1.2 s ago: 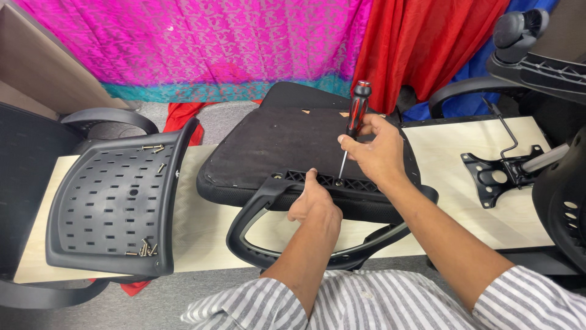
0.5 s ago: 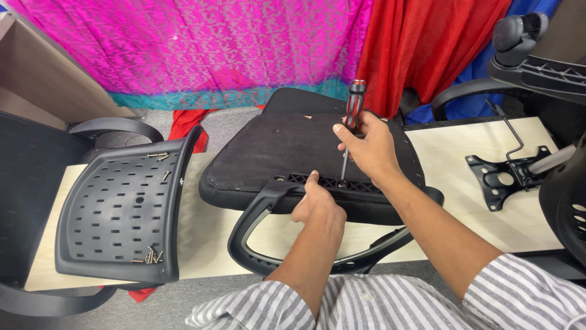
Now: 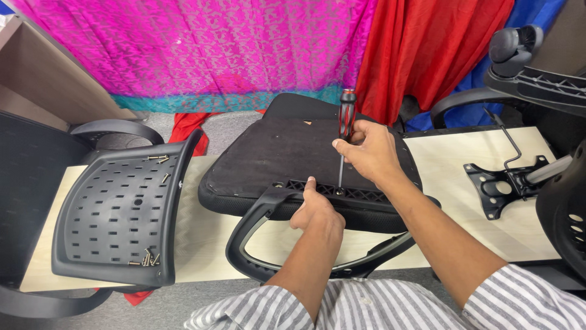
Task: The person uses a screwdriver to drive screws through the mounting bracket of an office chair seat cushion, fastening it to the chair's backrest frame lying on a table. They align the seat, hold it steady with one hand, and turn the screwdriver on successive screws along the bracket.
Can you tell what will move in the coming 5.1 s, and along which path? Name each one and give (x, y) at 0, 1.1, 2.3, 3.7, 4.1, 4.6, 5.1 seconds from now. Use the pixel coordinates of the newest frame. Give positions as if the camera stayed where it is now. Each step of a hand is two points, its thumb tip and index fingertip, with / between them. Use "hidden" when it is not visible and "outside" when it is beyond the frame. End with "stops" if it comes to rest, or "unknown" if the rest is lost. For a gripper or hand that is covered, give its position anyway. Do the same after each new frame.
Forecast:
left hand: (313, 179)/(308, 210) (312, 179)/(307, 208) (312, 180)/(306, 210) (310, 181)/(312, 202) (310, 179)/(315, 195) stops
right hand: (337, 143)/(343, 140) (342, 145)/(349, 130) (341, 141)/(364, 86) (337, 110)/(340, 113) (335, 117)/(342, 113) (344, 121)/(351, 119) (345, 127)/(334, 112)

